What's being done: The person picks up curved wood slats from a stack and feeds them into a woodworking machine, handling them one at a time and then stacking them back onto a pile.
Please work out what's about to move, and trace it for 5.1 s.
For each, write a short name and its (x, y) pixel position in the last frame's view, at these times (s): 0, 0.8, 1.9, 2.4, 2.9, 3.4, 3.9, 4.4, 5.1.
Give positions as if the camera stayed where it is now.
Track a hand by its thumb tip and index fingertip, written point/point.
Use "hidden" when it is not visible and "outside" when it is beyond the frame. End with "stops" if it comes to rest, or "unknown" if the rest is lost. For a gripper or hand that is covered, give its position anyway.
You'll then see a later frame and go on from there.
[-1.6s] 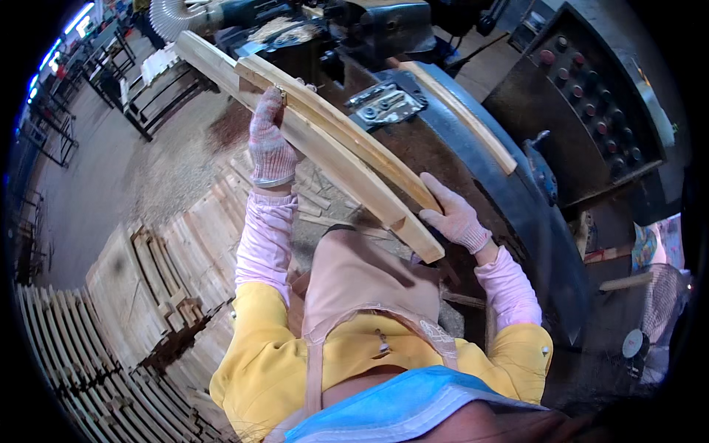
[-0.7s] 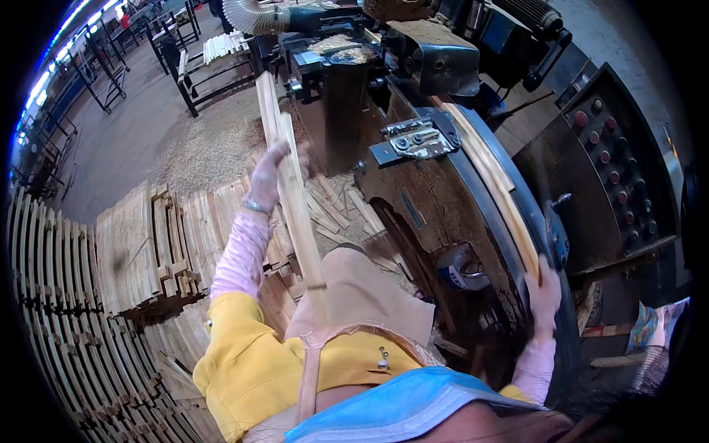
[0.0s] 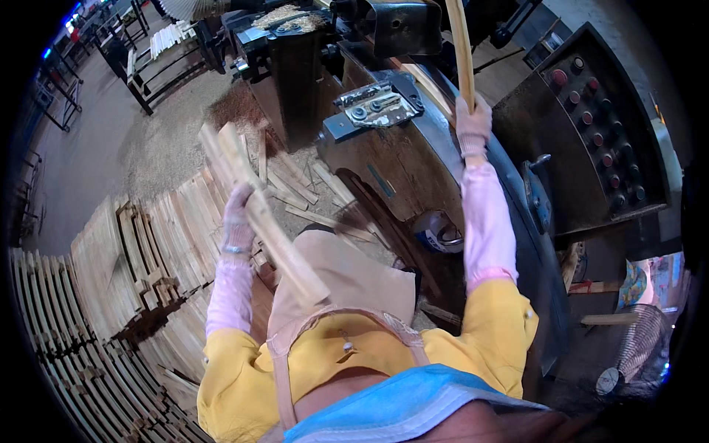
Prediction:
curved wood slat: (461, 50) (442, 101) (424, 86) hidden hidden hidden hidden hidden hidden
curved wood slat: (264, 216) (259, 171) (456, 45) (481, 128) (438, 59) (467, 127) (416, 110) hidden hidden
curved wood slat: hidden hidden hidden hidden hidden (183, 358) (167, 324) (400, 75) (459, 52)
left hand: (246, 190)/(258, 188) (241, 142)/(257, 138) (275, 167)/(262, 149) (184, 303)/(170, 306) (187, 353)/(177, 369) (210, 370)/(209, 372) (184, 315)/(183, 310) (339, 96)/(330, 80) (179, 303)/(162, 309)
right hand: (460, 100)/(469, 96) (473, 129)/(477, 123) (451, 113)/(468, 94) (517, 216)/(529, 192) (494, 166)/(505, 151) (508, 191)/(514, 187) (377, 146)/(373, 132) (454, 201)/(470, 166) (494, 170)/(506, 152)

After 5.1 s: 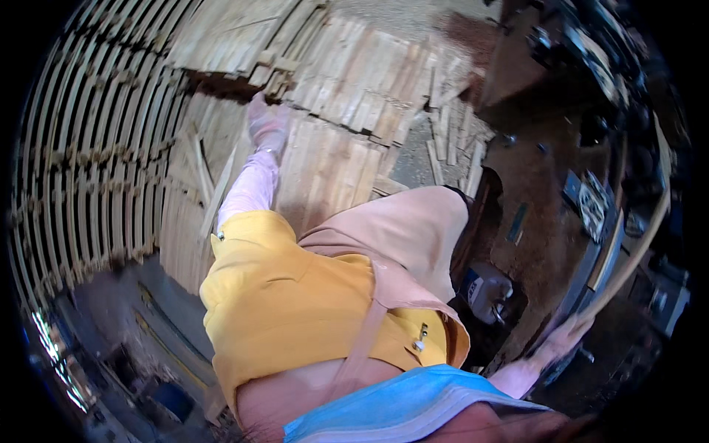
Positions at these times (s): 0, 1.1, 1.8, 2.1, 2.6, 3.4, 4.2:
curved wood slat: (648, 238) (623, 236) hidden hidden hidden hidden hidden
curved wood slat: hidden (524, 117) (650, 291) (623, 270) (600, 265) (619, 235) hidden
curved wood slat: hidden hidden hidden hidden (245, 158) (408, 88) (647, 253)
curved wood slat: hidden hidden hidden hidden hidden (373, 82) (500, 141)
left hand: (283, 104)/(261, 93) (519, 75)/(515, 47) (339, 88)/(321, 78) (254, 158)/(234, 159) (251, 182)/(247, 182) (383, 44)/(389, 28) (526, 100)/(523, 103)
right hand: (577, 317)/(591, 318) (499, 225)/(538, 189) (587, 322)/(602, 328) (578, 317)/(588, 317) (563, 338)/(572, 335) (505, 202)/(530, 169) (602, 294)/(614, 300)

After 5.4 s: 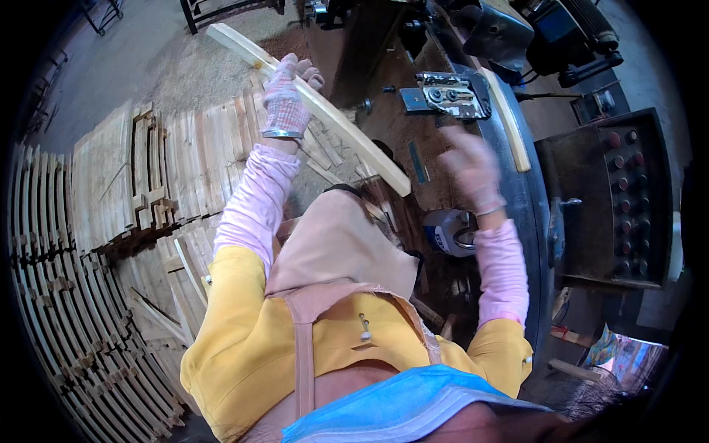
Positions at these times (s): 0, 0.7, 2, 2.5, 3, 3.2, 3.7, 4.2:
curved wood slat: (316, 105) (513, 131) (512, 126) hidden hidden hidden hidden hidden
curved wood slat: (193, 274) (207, 284) (556, 121) (534, 161) (517, 122) (503, 105) hidden hidden
curved wood slat: hidden hidden hidden (204, 271) (211, 282) (174, 247) (492, 109) (534, 90)
left hand: (290, 57)/(294, 61) (214, 295)/(206, 303) (254, 157)/(247, 154) (221, 286)/(207, 293) (222, 289)/(219, 295) (180, 238)/(183, 239) (375, 82)/(369, 64) (243, 169)/(227, 163)
right hand: (453, 157)/(455, 140) (528, 188)/(535, 179) (542, 192)/(561, 185) (537, 262)/(546, 253) (534, 169)/(540, 163) (508, 133)/(519, 125) (496, 226)/(518, 198) (529, 167)/(544, 154)

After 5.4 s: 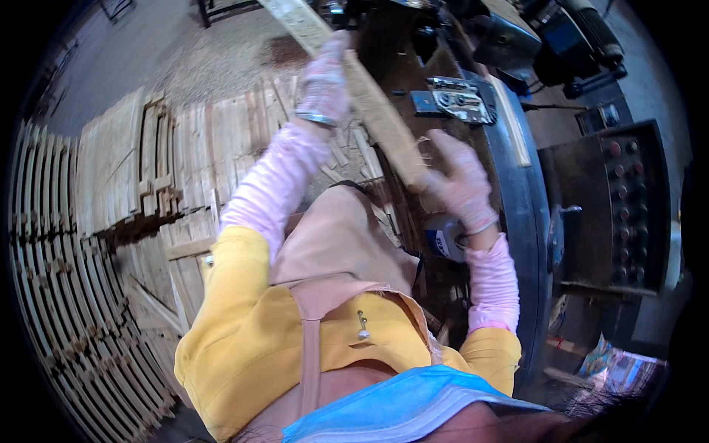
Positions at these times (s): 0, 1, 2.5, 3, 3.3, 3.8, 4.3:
curved wood slat: (354, 86) (545, 104) hidden hidden hidden hidden hidden
curved wood slat: hidden hidden (538, 145) (510, 109) (509, 104) hidden hidden
curved wood slat: hidden hidden (342, 84) (321, 90) (426, 72) (518, 140) (507, 98)
curved wood slat: hidden hidden hidden hidden hidden (235, 252) (356, 63)
left hand: (342, 48)/(344, 40) (249, 161)/(229, 155) (351, 72)/(358, 84) (323, 83)/(334, 87) (359, 120)/(338, 93) (248, 261)/(242, 260) (369, 51)/(357, 41)
right hand: (424, 172)/(438, 134) (530, 175)/(544, 167) (529, 251)/(544, 232) (503, 148)/(509, 135) (470, 176)/(482, 149) (530, 201)/(538, 190) (420, 167)/(429, 128)

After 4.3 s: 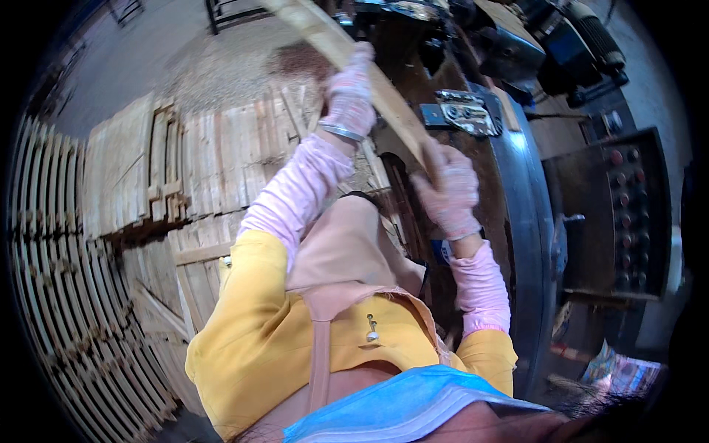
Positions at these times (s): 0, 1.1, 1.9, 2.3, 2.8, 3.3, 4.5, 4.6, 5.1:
curved wood slat: (360, 78) (565, 135) (530, 200) (514, 133) (509, 98) hidden hidden hidden hidden
curved wood slat: hidden (262, 255) (231, 252) (351, 98) (537, 228) (541, 84) (590, 153) (590, 153) hidden
curved wood slat: hidden hidden hidden hidden hidden (322, 268) (452, 147) (474, 153) (517, 162)
left hand: (373, 66)/(362, 57) (261, 244)/(249, 241) (234, 243)/(231, 240) (338, 55)/(340, 63) (493, 230)/(478, 221) (334, 265)/(310, 273) (361, 32)/(361, 40) (406, 52)/(392, 59) (301, 284)/(262, 287)
right hand: (424, 178)/(432, 141) (544, 213)/(561, 203) (540, 273)/(547, 265) (510, 177)/(512, 166) (520, 306)/(530, 289) (526, 158)/(537, 146) (474, 252)/(479, 209) (478, 251)/(487, 213) (527, 225)/(533, 214)

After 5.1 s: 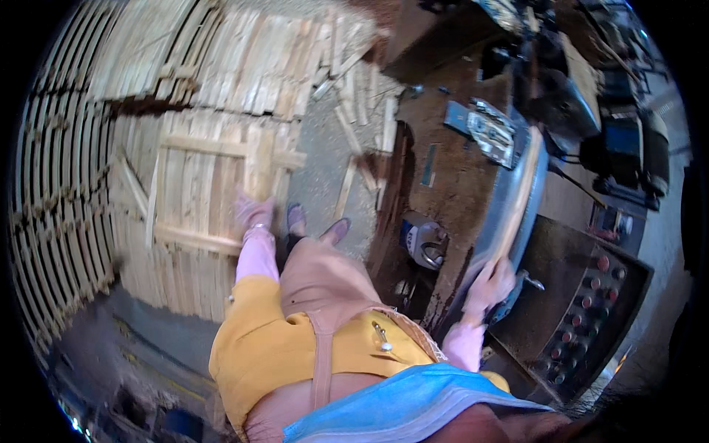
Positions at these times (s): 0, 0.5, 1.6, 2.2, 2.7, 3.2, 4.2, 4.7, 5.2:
curved wood slat: (517, 205) (533, 167) hidden hidden hidden hidden hidden hidden hidden
curved wood slat: (258, 177) (302, 135) (471, 169) (559, 182) (499, 265) (529, 190) (528, 181) hidden hidden
curved wood slat: (230, 150) (230, 150) (230, 150) (230, 150) (244, 148) (284, 154) (586, 204) (518, 242) (475, 313)
curved wood slat: (199, 239) (199, 239) (199, 239) (199, 239) (199, 239) (199, 239) (199, 239) (217, 240) (252, 196)
left hand: (269, 200)/(233, 188) (318, 141)/(288, 129) (486, 181)/(491, 180) (311, 190)/(310, 196) (260, 137)/(227, 156) (297, 172)/(265, 158) (321, 223)/(312, 213) (234, 228)/(214, 247) (276, 218)/(253, 213)
right hand: (494, 263)/(505, 257) (343, 222)/(358, 183) (451, 280)/(476, 254) (506, 246)/(524, 241) (454, 334)/(475, 327) (503, 242)/(514, 233) (515, 249)/(535, 248) (459, 328)/(480, 322) (427, 373)/(449, 365)

